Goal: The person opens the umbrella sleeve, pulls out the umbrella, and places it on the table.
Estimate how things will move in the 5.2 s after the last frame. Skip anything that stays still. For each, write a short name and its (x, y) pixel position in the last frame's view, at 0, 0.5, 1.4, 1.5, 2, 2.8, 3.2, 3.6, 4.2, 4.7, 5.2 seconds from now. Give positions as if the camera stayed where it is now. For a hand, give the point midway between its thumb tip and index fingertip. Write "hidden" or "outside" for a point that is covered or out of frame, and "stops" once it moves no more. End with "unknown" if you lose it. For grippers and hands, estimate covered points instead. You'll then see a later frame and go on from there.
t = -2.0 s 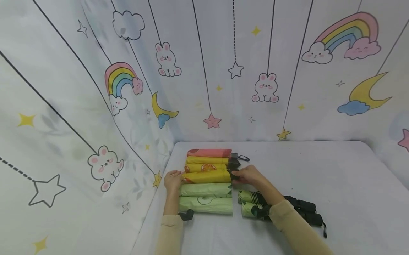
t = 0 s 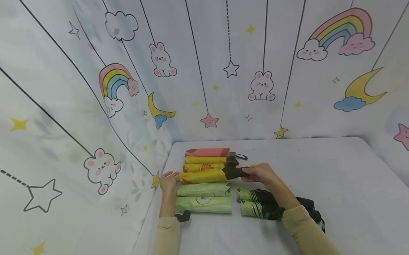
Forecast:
black and yellow folded umbrella: (235, 173) (236, 172) (240, 172) (240, 172) (242, 173) (244, 173) (246, 173) (248, 174) (250, 174) stops
right hand: (244, 171) (248, 171) (255, 170) (255, 170) (258, 170) (264, 170) (267, 170) (271, 171) (276, 171) (278, 172) (282, 172)

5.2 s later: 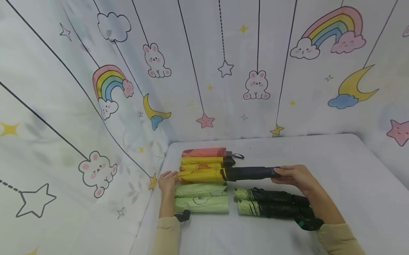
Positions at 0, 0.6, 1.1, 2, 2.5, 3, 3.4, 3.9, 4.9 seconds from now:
black and yellow folded umbrella: (250, 173) (254, 172) (261, 175) (269, 182) stops
left hand: (174, 175) (172, 175) (171, 176) (171, 175) (172, 175) (172, 173) (173, 169) (175, 165) (178, 165)
right hand: (278, 170) (286, 171) (294, 173) (300, 182) (299, 185) (297, 180) (282, 171) (260, 166) (238, 171)

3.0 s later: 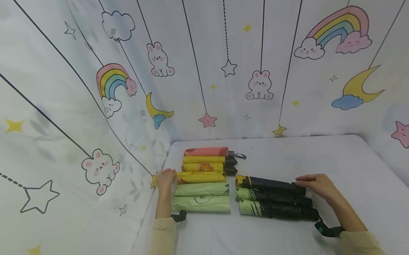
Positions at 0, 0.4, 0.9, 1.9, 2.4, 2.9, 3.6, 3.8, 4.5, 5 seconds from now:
black and yellow folded umbrella: (230, 169) (230, 169) (230, 169) (230, 169) (229, 168) (228, 167) (227, 163) (227, 163) (230, 161) (233, 161)
left hand: (174, 172) (175, 168) (177, 164) (180, 164) (180, 164) (179, 166) (177, 165) (176, 164) (177, 160) (177, 160)
right hand: (299, 181) (285, 171) (262, 166) (239, 171) (236, 172) (233, 168) (233, 160) (235, 160) (241, 159) (244, 159)

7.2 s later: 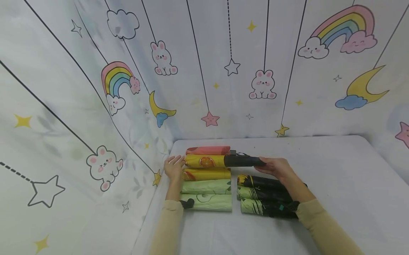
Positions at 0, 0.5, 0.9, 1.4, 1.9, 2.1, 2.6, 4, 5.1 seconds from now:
black and yellow folded umbrella: (243, 161) (247, 162) (250, 162) (253, 163) (256, 167) (259, 168) (265, 170) stops
left hand: (178, 158) (178, 158) (179, 159) (179, 160) (180, 161) (183, 161) (186, 163) (184, 158) (185, 156)
right hand: (261, 159) (266, 160) (271, 161) (276, 163) (284, 164) (287, 166) (294, 169) (289, 164) (246, 157)

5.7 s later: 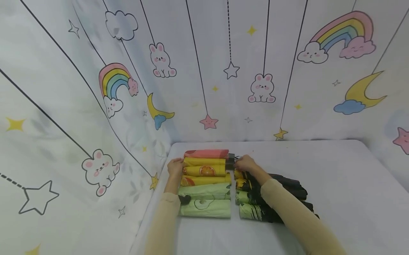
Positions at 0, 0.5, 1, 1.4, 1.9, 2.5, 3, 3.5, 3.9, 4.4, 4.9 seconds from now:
black and yellow folded umbrella: (230, 164) (230, 164) (229, 159) (229, 158) (231, 158) (233, 157) (235, 157) (238, 157) (240, 157) (242, 158) (245, 159)
left hand: (185, 162) (183, 163) (183, 163) (181, 162) (179, 161) (174, 159) stops
right hand: (237, 166) (235, 163) (232, 157) (233, 154) (236, 155) (241, 153) (247, 153) (251, 153) (255, 153) (258, 154) (264, 155)

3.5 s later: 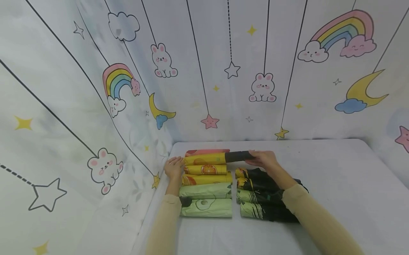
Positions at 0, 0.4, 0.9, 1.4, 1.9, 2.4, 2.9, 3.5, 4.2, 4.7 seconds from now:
black and yellow folded umbrella: (239, 156) (241, 156) (243, 157) (246, 158) (248, 159) (251, 159) (257, 160) (263, 163) (266, 167) (266, 167)
right hand: (252, 151) (256, 152) (259, 152) (265, 154) (269, 155) (276, 155) (284, 157) (291, 160) (294, 166) (295, 165)

